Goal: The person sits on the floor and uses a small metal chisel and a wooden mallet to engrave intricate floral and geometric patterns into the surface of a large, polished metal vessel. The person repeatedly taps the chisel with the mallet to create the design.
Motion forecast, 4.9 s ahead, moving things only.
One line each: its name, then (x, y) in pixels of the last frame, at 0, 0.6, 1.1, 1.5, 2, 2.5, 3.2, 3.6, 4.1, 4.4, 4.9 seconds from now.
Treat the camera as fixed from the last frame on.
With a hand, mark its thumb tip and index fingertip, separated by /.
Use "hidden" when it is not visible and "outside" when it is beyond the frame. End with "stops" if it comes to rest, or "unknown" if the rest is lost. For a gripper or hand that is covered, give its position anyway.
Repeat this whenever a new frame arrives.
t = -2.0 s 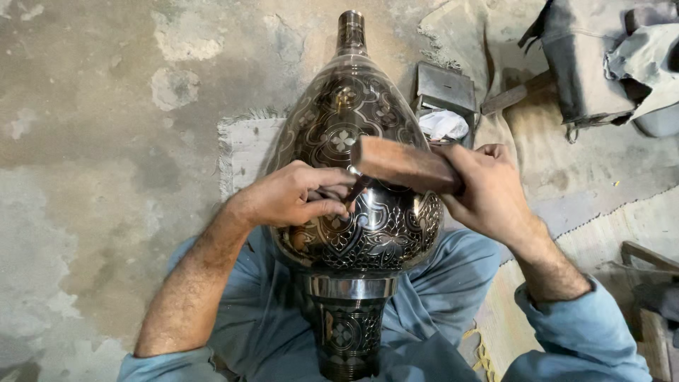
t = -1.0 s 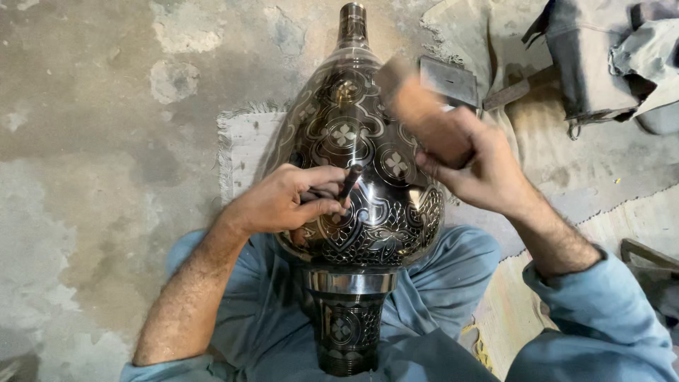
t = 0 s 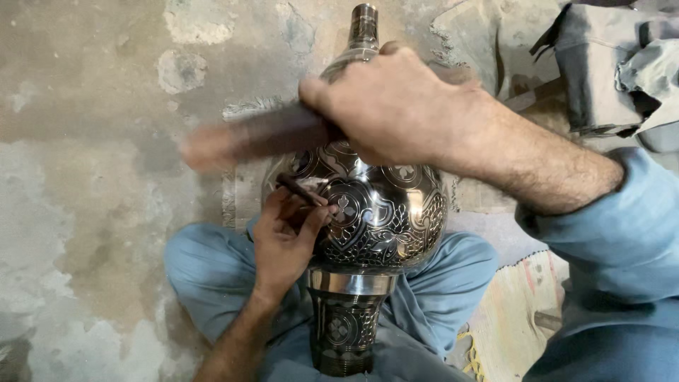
wooden mallet stick: (313, 123) (296, 133) (349, 121) (385, 124) (337, 91) (331, 86) (370, 114) (377, 122) (401, 129) (457, 146) (457, 231)
small metal chisel: (308, 195) (315, 198) (328, 193) (314, 196) (322, 180) (320, 181) (326, 181) (335, 182) (349, 187) (361, 194) (382, 216)
left hand: (321, 211)/(311, 193) (327, 215)/(317, 199) (334, 212)/(331, 188) (326, 210)/(315, 190) (330, 202)/(324, 173) (330, 202)/(322, 177) (336, 204)/(332, 175) (340, 206)/(337, 175) (349, 210)/(355, 173) (352, 214)/(367, 181) (357, 229)/(386, 213)
right hand: (351, 125)/(321, 98) (316, 142)/(301, 111) (400, 143)/(383, 109) (403, 139)/(382, 111) (376, 127)/(363, 90) (378, 119)/(348, 86) (398, 129)/(373, 91) (404, 137)/(384, 104) (419, 159)/(417, 117) (437, 188)/(446, 150) (451, 235)/(462, 212)

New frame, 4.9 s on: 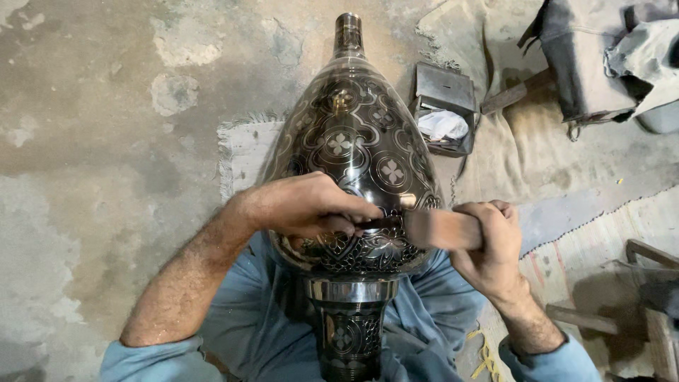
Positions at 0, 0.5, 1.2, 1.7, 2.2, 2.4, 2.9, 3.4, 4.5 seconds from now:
wooden mallet stick: (454, 230) (434, 203) (453, 159) (403, 132) (430, 193) (439, 224) (477, 216) (464, 250) (442, 259)
small metal chisel: (377, 222) (349, 206) (345, 202) (339, 198) (358, 216) (361, 227) (320, 185) (273, 190) (376, 244)
left hand: (352, 236)/(381, 218) (346, 227)/(363, 196) (339, 225)/(350, 191) (336, 223)/(341, 192) (341, 232)/(365, 208) (346, 238)/(380, 223) (319, 203)/(329, 177) (282, 210)/(278, 184) (344, 240)/(380, 243)
right hand: (449, 235)/(457, 211) (447, 220)/(446, 187) (443, 196)/(452, 156) (440, 173)/(429, 133) (460, 217)/(457, 173) (446, 232)/(455, 199) (452, 231)/(471, 215) (434, 261)/(446, 246) (434, 281)/(461, 265)

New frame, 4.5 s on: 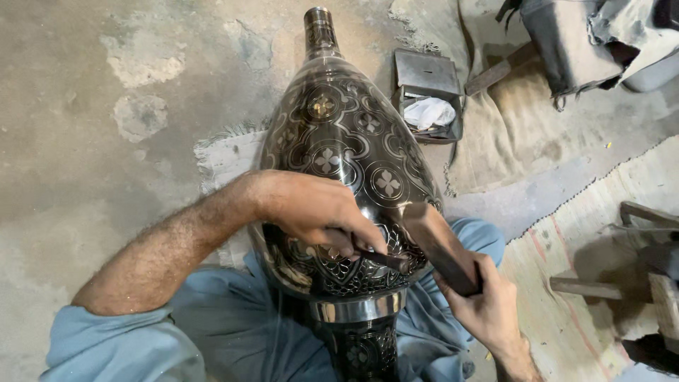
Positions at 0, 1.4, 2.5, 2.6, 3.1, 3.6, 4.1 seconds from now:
wooden mallet stick: (446, 255) (432, 284) (414, 191) (412, 157) (346, 141) (482, 200) (382, 178)
small metal chisel: (380, 258) (366, 261) (345, 215) (343, 209) (314, 209) (358, 228) (334, 214)
left hand: (345, 258)/(383, 256) (341, 260)/(375, 262) (332, 236)/(348, 206) (331, 235)/(347, 212) (316, 232)/(310, 200) (335, 246)/(362, 225) (331, 238)/(332, 226)
right hand: (441, 278)/(465, 258) (435, 282)/(459, 264) (440, 215)/(448, 177) (439, 197)/(440, 162) (407, 166)/(395, 127) (433, 222)/(434, 220) (429, 195)/(421, 161)

